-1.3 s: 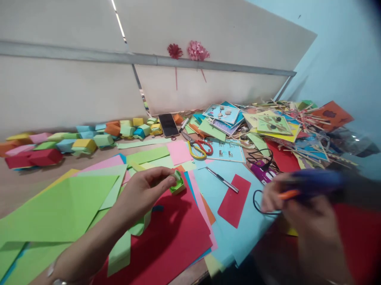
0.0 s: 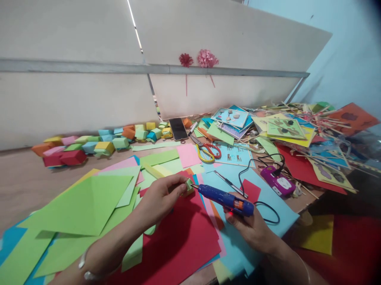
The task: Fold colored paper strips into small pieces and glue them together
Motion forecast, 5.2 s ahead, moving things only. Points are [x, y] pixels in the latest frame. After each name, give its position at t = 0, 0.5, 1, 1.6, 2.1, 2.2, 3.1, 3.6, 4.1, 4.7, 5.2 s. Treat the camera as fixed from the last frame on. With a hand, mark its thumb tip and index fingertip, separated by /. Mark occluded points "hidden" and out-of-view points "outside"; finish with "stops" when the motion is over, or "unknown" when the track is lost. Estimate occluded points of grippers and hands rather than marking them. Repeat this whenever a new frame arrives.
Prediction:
blue hot glue gun: [226, 200] [225, 201] [226, 206] [227, 208] [228, 207] [229, 206] [228, 206] [236, 162] [239, 164] stops
small pale green folded paper strip: [189, 184] [190, 186] [190, 187] [191, 191] [192, 191] [192, 191] [185, 180] [157, 161] [174, 174] [174, 183] [185, 185]
lime green open paper box: [187, 190] [187, 190] [187, 190] [187, 190] [187, 190] [187, 190] [187, 190] [187, 190] [182, 190] [179, 188] [192, 187]
left hand: [189, 184]/[188, 194] [190, 187]/[189, 196] [188, 189]/[190, 197] [189, 192]/[191, 199] [190, 192]/[191, 199] [190, 191]/[190, 199] [184, 181]/[185, 188] [158, 167]/[156, 169] [171, 175]/[173, 176] [177, 175]/[177, 178] [181, 181]/[185, 189]
right hand: [225, 214]/[223, 199] [225, 216]/[223, 209] [226, 219]/[229, 218] [226, 220]/[230, 220] [228, 219]/[231, 219] [228, 218]/[232, 218] [229, 215]/[232, 215] [246, 165]/[240, 160] [191, 192]/[187, 183] [180, 194]/[178, 185] [188, 196]/[186, 182]

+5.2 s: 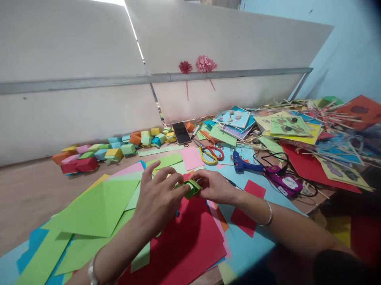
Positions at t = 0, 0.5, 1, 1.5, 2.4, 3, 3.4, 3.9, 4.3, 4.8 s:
lime green open paper box: [193, 188] [195, 186] [192, 183] [193, 179] [196, 182] [196, 183] [195, 183] [195, 184] [194, 180] [197, 182]
left hand: [184, 183]/[188, 191] [189, 186]/[189, 192] [181, 196]/[190, 190] [181, 190]/[185, 195] [186, 192]/[189, 196] stops
right hand: [191, 198]/[189, 184] [197, 198]/[188, 184] [202, 190]/[192, 172] [203, 186]/[195, 175] [206, 187]/[194, 176] [206, 188]/[194, 177] [204, 189]/[194, 178] [204, 189]/[194, 178] [205, 189]/[194, 176] [202, 195]/[189, 178]

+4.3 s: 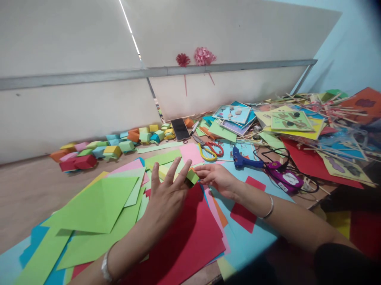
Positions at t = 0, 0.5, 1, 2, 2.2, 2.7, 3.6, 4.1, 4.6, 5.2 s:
blue hot glue gun: [242, 161] [242, 161] [242, 161] [242, 161] [242, 161] [242, 161] [240, 139] [212, 164] [210, 170] [208, 172]
small pale green folded paper strip: hidden hidden [191, 182] [187, 178] [183, 173] [171, 168] [179, 171] [176, 167] [178, 169] [177, 170]
lime green open paper box: [192, 177] [194, 179] [197, 182] [190, 187] [184, 188] [180, 178] [182, 181] [176, 178] stops
left hand: [186, 189]/[186, 192] [184, 187]/[193, 185] [174, 182]/[177, 167] [192, 182]/[191, 174] [191, 179]/[187, 171] [184, 174]/[177, 170] [184, 175]/[183, 177] [176, 171]/[178, 171] [177, 171]/[181, 173] [174, 171]/[179, 170]
right hand: [204, 185]/[193, 172] [201, 192]/[188, 175] [194, 190]/[190, 177] [203, 194]/[198, 178] [231, 163]/[228, 160] [246, 144]/[241, 140] [240, 146]/[240, 144] [205, 174]/[217, 173] [214, 174]/[221, 176] [214, 176]/[219, 178]

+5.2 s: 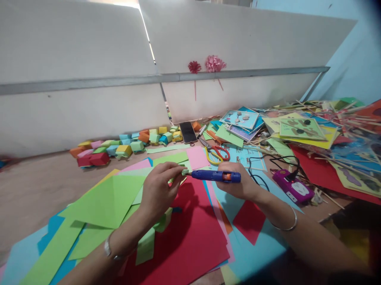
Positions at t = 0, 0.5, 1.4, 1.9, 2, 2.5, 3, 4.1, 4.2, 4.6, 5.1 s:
blue hot glue gun: [215, 176] [227, 158] [253, 165] stops
small pale green folded paper strip: [185, 172] [183, 170] [196, 184] [199, 179] [199, 180] [200, 186] [204, 184] hidden hidden hidden hidden
lime green open paper box: [181, 180] [181, 177] [203, 193] [214, 190] [214, 187] [215, 195] hidden hidden hidden hidden hidden
pale green open paper box: [164, 220] [164, 220] [164, 220] [169, 214] [176, 205] [190, 187] [194, 189] [199, 182] [200, 182] [203, 184] [204, 184]
left hand: [182, 173]/[186, 172] [178, 171]/[182, 171] [199, 187]/[194, 184] [166, 205]/[176, 204] [174, 200]/[182, 198] [193, 186]/[195, 179] [199, 195]/[200, 180] [202, 188]/[199, 172] [202, 190]/[200, 175] [207, 192]/[202, 180] [205, 192]/[201, 181]
right hand: [221, 180]/[226, 182] [230, 163]/[232, 166] [197, 186]/[199, 189] [203, 185]/[211, 184] [203, 186]/[208, 186] [204, 187]/[205, 195] [206, 182]/[208, 186] [207, 178]/[209, 185] [207, 178]/[210, 186] [207, 178]/[211, 188] [206, 181]/[208, 188]

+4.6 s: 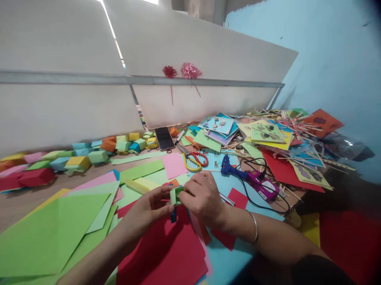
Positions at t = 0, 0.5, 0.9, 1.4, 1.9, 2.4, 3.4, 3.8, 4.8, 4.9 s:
lime green open paper box: hidden hidden hidden hidden hidden [180, 191] [171, 187] [172, 188] [175, 183] [175, 184]
pale green open paper box: [176, 196] [178, 195] [177, 191] [174, 197] [173, 200] [170, 204] [158, 198] [159, 198] [159, 188] [159, 189]
left hand: [181, 203]/[177, 190] [179, 204]/[177, 191] [175, 202]/[171, 186] [167, 205]/[158, 192] [164, 206]/[162, 191] [165, 209]/[162, 192] [156, 207]/[157, 189] [163, 199]/[167, 184] [162, 192]/[158, 178] [162, 192]/[158, 178]
right hand: [182, 188]/[187, 198] [182, 191]/[184, 198] [180, 193]/[181, 195] [178, 198]/[180, 200] [178, 201]/[178, 202] [180, 197]/[179, 198] [169, 193]/[165, 193] [168, 193]/[164, 189] [168, 193]/[167, 170] [167, 194]/[166, 175]

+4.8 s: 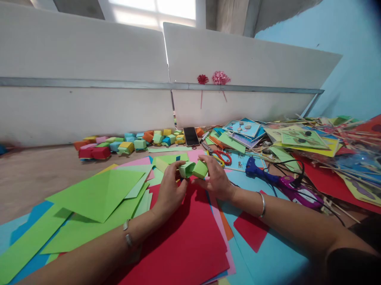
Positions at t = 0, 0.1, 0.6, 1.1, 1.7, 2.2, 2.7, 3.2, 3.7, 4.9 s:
pale green open paper box: [187, 169] [187, 170] [190, 167] [189, 167] [190, 169] [190, 169] [191, 171] [196, 172] [191, 174] [191, 173]
left hand: [187, 177]/[185, 164] [187, 178]/[185, 164] [190, 174]/[186, 158] [188, 174]/[187, 158] [189, 175]/[188, 162] [189, 175]/[188, 163] [190, 176]/[189, 164] [191, 181]/[194, 166] stops
right hand: [193, 178]/[195, 156] [192, 179]/[193, 160] [194, 174]/[198, 159] [200, 165]/[198, 158] [200, 165]/[193, 162] [200, 166]/[196, 160] [201, 165]/[198, 161] [202, 163]/[198, 161] [196, 173]/[194, 163] [197, 172]/[194, 158]

